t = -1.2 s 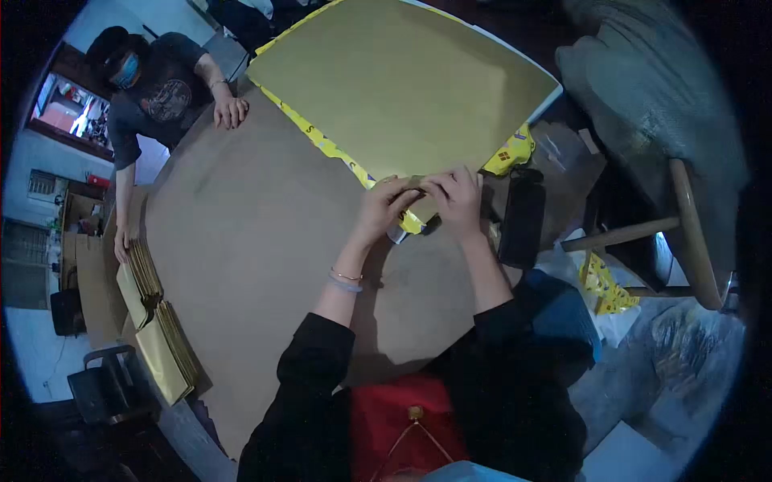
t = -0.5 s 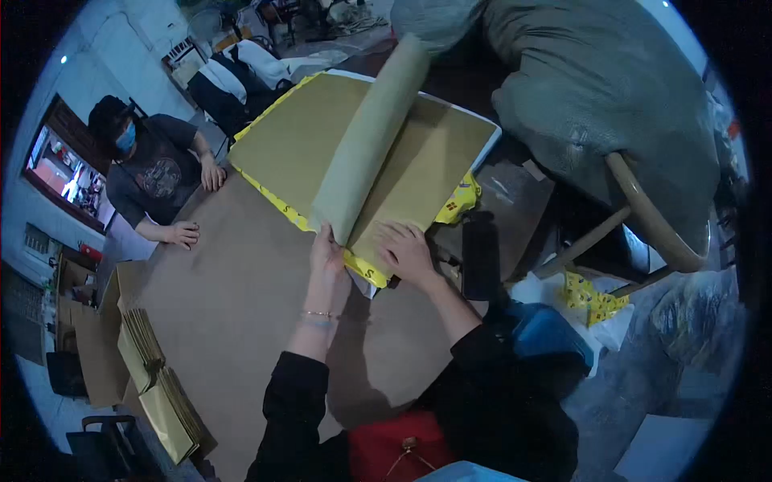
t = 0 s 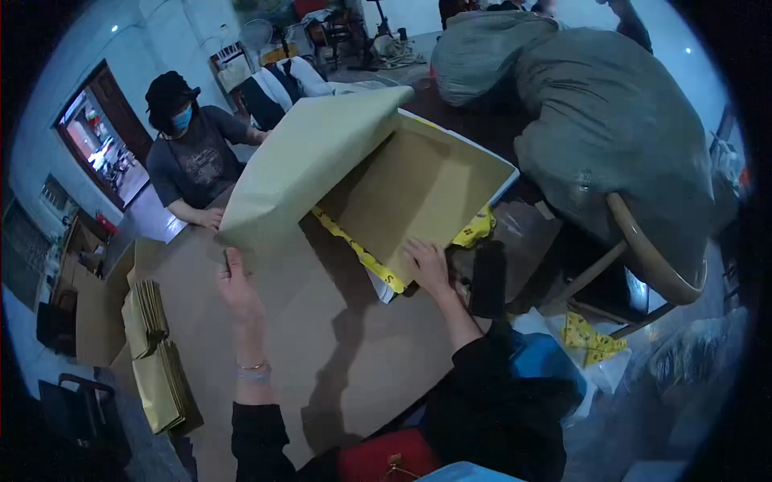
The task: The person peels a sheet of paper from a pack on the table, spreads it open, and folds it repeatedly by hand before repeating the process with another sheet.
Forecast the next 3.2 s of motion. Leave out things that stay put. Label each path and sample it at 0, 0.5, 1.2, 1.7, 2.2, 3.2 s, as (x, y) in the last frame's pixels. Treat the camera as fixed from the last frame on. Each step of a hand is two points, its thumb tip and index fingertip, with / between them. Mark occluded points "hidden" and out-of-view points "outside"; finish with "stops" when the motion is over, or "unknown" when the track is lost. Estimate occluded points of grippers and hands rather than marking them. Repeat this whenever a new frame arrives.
large gold paper sheet with pale backing: (308, 157) (211, 355) (251, 365) (286, 335) (275, 344) (280, 381)
left hand: (228, 248)/(237, 239) (124, 382)/(127, 360) (155, 312)/(171, 302) (194, 362)/(218, 360) (231, 371)/(237, 369) (211, 417)/(198, 394)
right hand: (407, 255)/(406, 246) (352, 300)/(350, 282) (324, 288)/(319, 266) (316, 295)/(311, 294) (330, 270)/(316, 279) (387, 341)/(379, 329)

